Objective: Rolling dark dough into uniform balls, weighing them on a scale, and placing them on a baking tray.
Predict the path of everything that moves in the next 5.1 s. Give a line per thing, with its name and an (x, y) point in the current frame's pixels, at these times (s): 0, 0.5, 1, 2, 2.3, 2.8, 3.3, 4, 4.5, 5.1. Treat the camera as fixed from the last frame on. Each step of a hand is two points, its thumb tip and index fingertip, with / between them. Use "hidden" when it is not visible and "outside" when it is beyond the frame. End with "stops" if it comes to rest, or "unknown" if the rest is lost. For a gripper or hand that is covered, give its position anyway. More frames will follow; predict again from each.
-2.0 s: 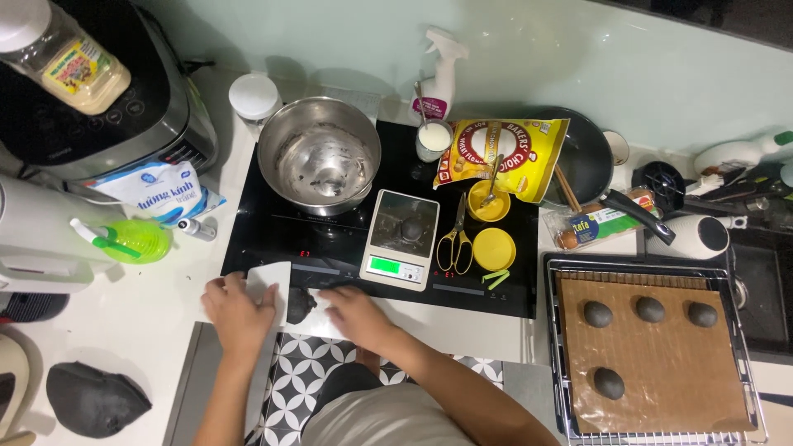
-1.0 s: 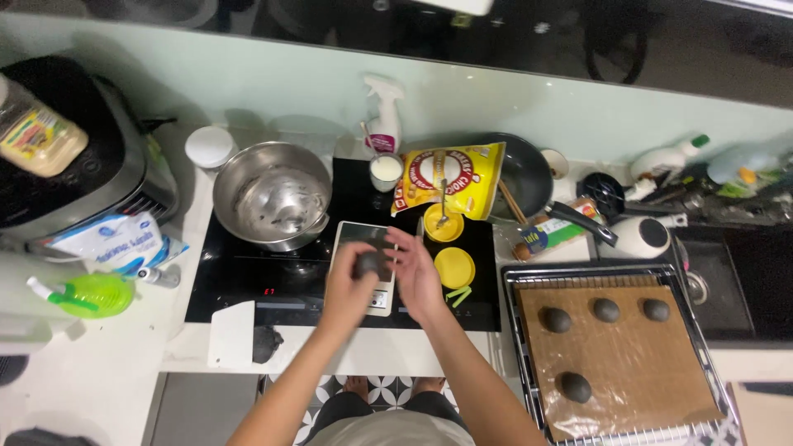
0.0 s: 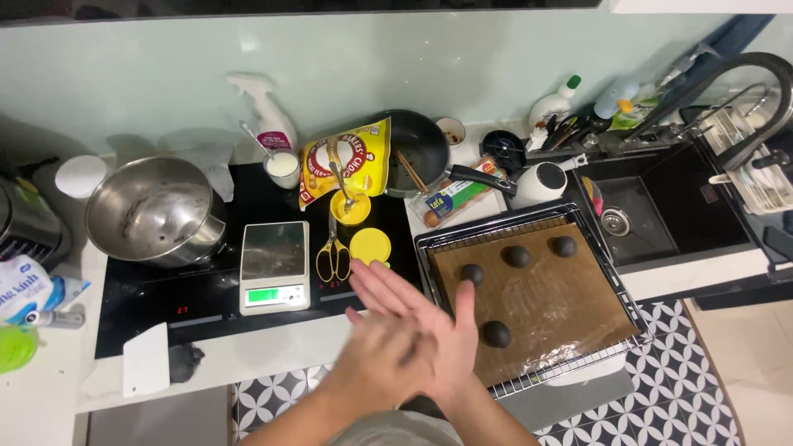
left hand: (428, 379)/(433, 358) (465, 384)/(464, 364) (458, 374)/(456, 355) (475, 369)/(472, 356) (472, 376)/(467, 360) (469, 391)/(463, 380) (481, 385)/(476, 373) (474, 389)/(477, 375) (475, 388)/(470, 366) (476, 382)/(471, 364)
right hand: (475, 273)/(365, 266) (485, 281)/(363, 287) (497, 290)/(381, 286) (491, 298)/(380, 291) (492, 297)/(377, 293) (499, 294)/(388, 290) (491, 292)/(376, 294) (508, 291)/(393, 289) (492, 294)/(380, 294) (496, 301)/(388, 294)

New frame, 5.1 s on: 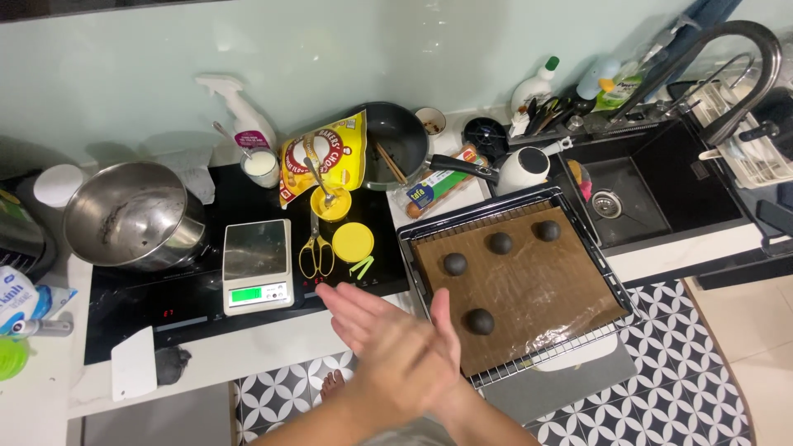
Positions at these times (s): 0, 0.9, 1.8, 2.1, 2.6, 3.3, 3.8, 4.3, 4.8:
left hand: (438, 365)/(431, 347) (438, 366)/(432, 345) (432, 370)/(431, 347) (426, 372)/(430, 353) (442, 386)/(440, 366) (433, 391)/(439, 368) (428, 370)/(426, 344) (433, 381)/(428, 364) (438, 374)/(426, 353)
right hand: (453, 283)/(347, 282) (456, 284)/(348, 287) (467, 288)/(356, 289) (472, 287)/(359, 288) (455, 289)/(341, 297) (466, 284)/(350, 290) (450, 289)/(341, 293) (464, 277)/(348, 280) (447, 277)/(336, 287)

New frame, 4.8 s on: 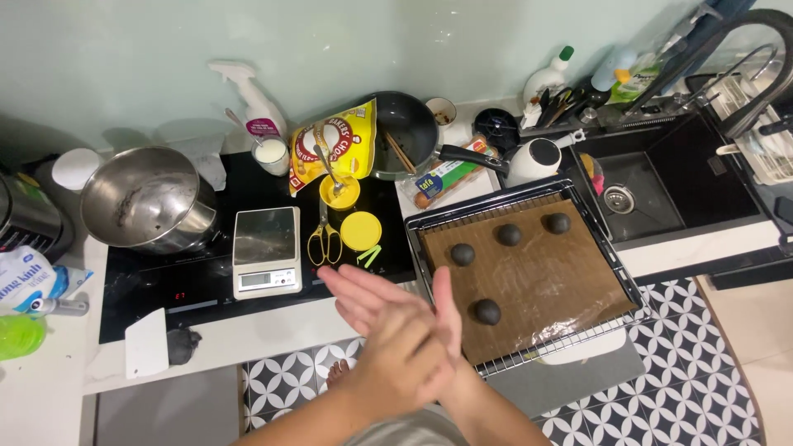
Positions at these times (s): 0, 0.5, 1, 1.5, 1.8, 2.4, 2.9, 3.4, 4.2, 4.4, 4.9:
dark dough ball: hidden (420, 320) (488, 332) (550, 301) (550, 299) (550, 299) (548, 299) (549, 299) (544, 299) stops
left hand: (443, 358)/(431, 337) (418, 343)/(400, 288) (502, 357)/(518, 306) (564, 310)/(571, 289) (532, 306)/(534, 272) (509, 321)/(498, 291) (500, 317)/(494, 289) (501, 328)/(514, 290) (502, 330)/(507, 292) (485, 266)/(489, 229) (475, 257)/(469, 239)
right hand: (454, 262)/(344, 270) (464, 246)/(366, 258) (528, 273)/(454, 276) (578, 306)/(577, 293) (563, 316)/(571, 282) (544, 307)/(559, 273) (544, 306)/(555, 276) (548, 307)/(553, 278) (542, 308)/(549, 279) (536, 309)/(540, 271) (532, 311)/(532, 272)

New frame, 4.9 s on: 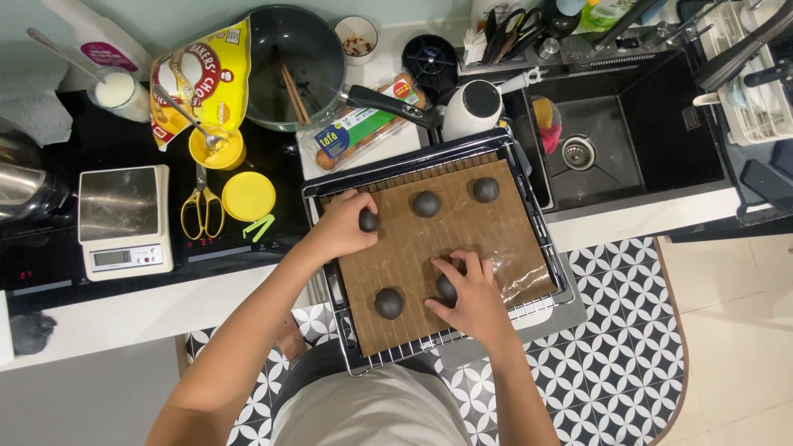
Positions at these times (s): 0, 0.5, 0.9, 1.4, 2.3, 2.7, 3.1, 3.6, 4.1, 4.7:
white dough scraper: (5, 328) (5, 328) (5, 328) (5, 328) (5, 328) (5, 328) outside (14, 333) (19, 348) outside
dark dough lump: (31, 332) (31, 332) (31, 332) (31, 332) (31, 332) (31, 332) (31, 332) (1, 336) hidden hidden
dark dough piece: hidden hidden hidden hidden hidden hidden hidden (83, 325) (119, 224) (122, 217)
left hand: (375, 237)/(372, 215) (376, 246)/(376, 210) (374, 246)/(376, 211) (374, 246)/(373, 213) (388, 329)/(396, 306) (287, 321)/(282, 300) outside outside outside outside
right hand: (429, 306)/(434, 262) (412, 225)/(430, 181) (429, 218)/(432, 192) (424, 227)/(419, 197) (432, 310)/(425, 283) (399, 301)/(395, 269) (63, 361)/(50, 346) (4, 353)/(3, 327) (36, 250)/(5, 212) (3, 344)/(1, 328)

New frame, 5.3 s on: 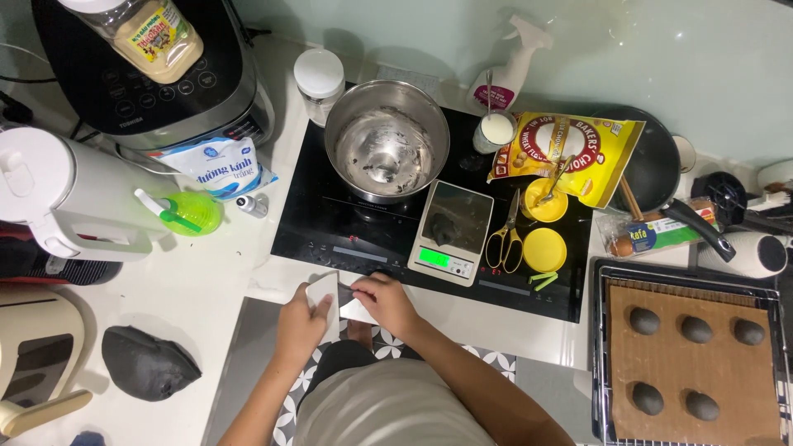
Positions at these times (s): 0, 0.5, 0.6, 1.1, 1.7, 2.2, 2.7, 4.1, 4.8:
white dough scraper: (323, 305) (347, 301) (350, 301) (438, 250) (457, 229) (308, 294) (321, 304) (322, 276) (309, 277)
dark dough lump: hidden (326, 293) (326, 293) (326, 293) (326, 293) (334, 294) (341, 291) (353, 299) (338, 301)
dark dough piece: (442, 228) (442, 228) (442, 228) (442, 228) (442, 228) (442, 228) (442, 228) (468, 220) (443, 230)
left hand: (329, 295)/(315, 287) (350, 305)/(336, 296) (351, 307)/(337, 292) (440, 256)/(428, 250) (456, 249)/(452, 235) (314, 282)/(286, 270) (324, 291)/(314, 287) (469, 255)/(485, 225) (320, 274)/(288, 270)
right hand: (355, 294)/(353, 286) (362, 298)/(359, 288) (374, 295)/(371, 286) (458, 244)/(470, 231) (469, 251)/(475, 252) (351, 300)/(348, 293) (348, 297)/(349, 287) (479, 270)/(480, 251) (349, 313)/(343, 288)

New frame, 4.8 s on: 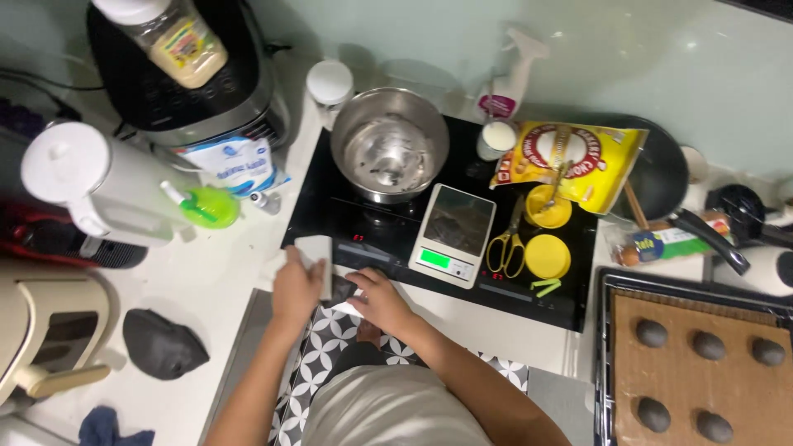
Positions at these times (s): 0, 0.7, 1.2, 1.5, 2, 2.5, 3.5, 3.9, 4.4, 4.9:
white dough scraper: (313, 264) (337, 301) (330, 290) (326, 283) (318, 286) (365, 270) (380, 225) (326, 271) (333, 293) (336, 266)
dark dough lump: (341, 290) (325, 281) (330, 282) (333, 283) (338, 284) (327, 279) (370, 279) (342, 285) (333, 276) (353, 288)
left hand: (326, 265)/(297, 260) (345, 303)/(328, 302) (338, 296)/(321, 296) (344, 290)/(322, 288) (324, 291)/(305, 294) (361, 280)/(349, 270) (374, 234)/(364, 226) (325, 279)/(311, 281) (335, 299)/(319, 302) (340, 258)/(311, 244)
right hand: (351, 302)/(347, 278) (433, 240)/(429, 226) (348, 281)/(341, 271) (348, 282)/(344, 271) (348, 284)/(348, 278) (429, 238)/(444, 235) (373, 284)/(375, 272) (350, 299)/(346, 264) (355, 289)/(352, 277) (441, 229)/(446, 213)

